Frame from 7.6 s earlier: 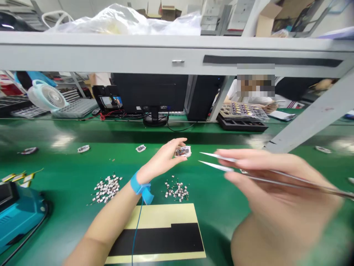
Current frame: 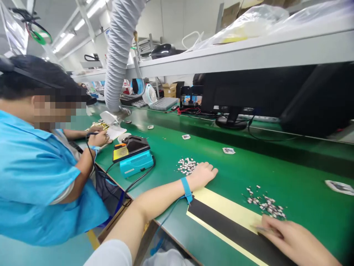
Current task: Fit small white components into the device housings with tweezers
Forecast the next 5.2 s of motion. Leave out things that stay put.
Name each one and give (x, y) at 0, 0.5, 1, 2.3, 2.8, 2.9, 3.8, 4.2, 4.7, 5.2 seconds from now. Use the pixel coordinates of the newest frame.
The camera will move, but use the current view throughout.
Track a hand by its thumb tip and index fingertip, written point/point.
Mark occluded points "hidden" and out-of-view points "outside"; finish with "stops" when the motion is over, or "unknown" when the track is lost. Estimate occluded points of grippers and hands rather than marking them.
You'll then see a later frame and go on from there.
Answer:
metal tweezers with white tips and yellow end: (267, 230) (258, 234) (285, 222) (273, 202) (270, 208) (270, 208) (261, 207) (263, 209) (270, 210) (274, 209)
left hand: (211, 174)/(212, 172) (212, 175)/(210, 173) (224, 177)/(219, 177) (255, 209)/(248, 205) (255, 213)/(253, 208) (253, 210)/(254, 208) (248, 209)/(248, 207) (251, 211)/(249, 210) stops
right hand: (260, 226)/(271, 237) (245, 229)/(263, 239) (274, 217)/(276, 219) (254, 203)/(255, 209) (251, 203)/(250, 208) (252, 202)/(250, 208) (248, 206)/(248, 210) (246, 206)/(247, 210) (251, 206)/(250, 212) (255, 202)/(255, 205)

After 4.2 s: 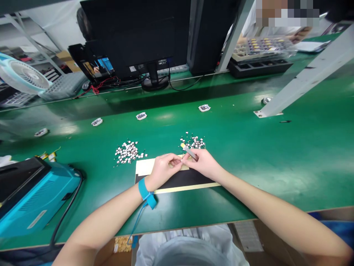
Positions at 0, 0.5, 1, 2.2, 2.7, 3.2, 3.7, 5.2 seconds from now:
metal tweezers with white tips and yellow end: (190, 153) (193, 152) (193, 151) (200, 148) (195, 150) (194, 152) (195, 152) (194, 175)
left hand: (182, 163)/(182, 162) (183, 164)/(181, 164) (182, 162)/(181, 163) (161, 149)/(162, 146) (180, 159)/(180, 153) (181, 161)/(182, 156) (183, 163)/(184, 160) (182, 159)/(184, 157)
right hand: (180, 159)/(183, 160) (181, 158)/(183, 162) (181, 155)/(183, 156) (187, 152)/(192, 154) (183, 154)/(184, 157) (183, 157)/(183, 159) (183, 157)/(185, 161) (193, 173)/(189, 174)

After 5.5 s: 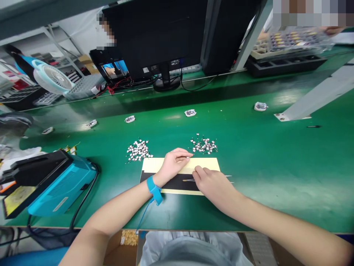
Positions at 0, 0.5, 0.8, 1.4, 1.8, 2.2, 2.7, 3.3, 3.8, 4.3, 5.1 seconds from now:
metal tweezers with white tips and yellow end: (205, 179) (206, 161) (200, 176) (207, 154) (205, 158) (204, 157) (213, 156) (209, 162) (206, 179) (207, 178) (214, 159)
small white component: hidden (188, 156) (188, 156) (191, 159) (191, 160) (192, 161) (194, 160) hidden hidden hidden hidden
left hand: (191, 159)/(194, 156) (190, 157)/(191, 153) (189, 157)/(190, 154) (191, 162)/(192, 152) (191, 163)/(192, 155) (192, 162)/(192, 155) (192, 163)/(192, 158) (150, 138)/(150, 139) (158, 141)/(160, 142) (192, 157)/(192, 157) (195, 164)/(199, 165)
right hand: (195, 180)/(198, 178) (196, 165)/(198, 163) (197, 176)/(196, 172) (194, 156)/(195, 157) (191, 160)/(193, 163) (191, 158)/(192, 161) (194, 155)/(195, 159) (199, 166)/(204, 164) (198, 178)/(197, 173) (199, 176)/(199, 172) (204, 157)/(205, 160)

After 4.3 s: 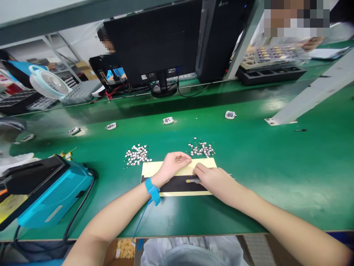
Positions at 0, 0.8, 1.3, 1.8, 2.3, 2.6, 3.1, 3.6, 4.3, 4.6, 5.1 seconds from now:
metal tweezers with white tips and yellow end: (206, 181) (212, 162) (211, 162) (208, 162) (210, 164) (208, 162) (208, 166) (206, 174) (202, 181) (209, 160) (208, 163)
small white component: hidden hidden hidden hidden hidden hidden hidden hidden hidden (187, 157) (192, 164)
left hand: (191, 161)/(191, 161) (194, 167)/(197, 168) (193, 163)/(197, 158) (192, 164)/(193, 159) (192, 166)/(192, 161) (194, 168)/(195, 162) (146, 145)/(150, 142) (155, 143)/(159, 138) (187, 159)/(190, 154) (187, 160)/(187, 156) (192, 165)/(193, 165)
right hand: (198, 179)/(198, 176) (202, 161)/(203, 163) (195, 160)/(199, 164) (192, 161)/(194, 165) (192, 159)/(197, 167) (192, 165)/(198, 166) (199, 164)/(201, 169) (197, 177)/(197, 174) (196, 179)/(197, 176) (193, 163)/(197, 165) (192, 162)/(194, 167)

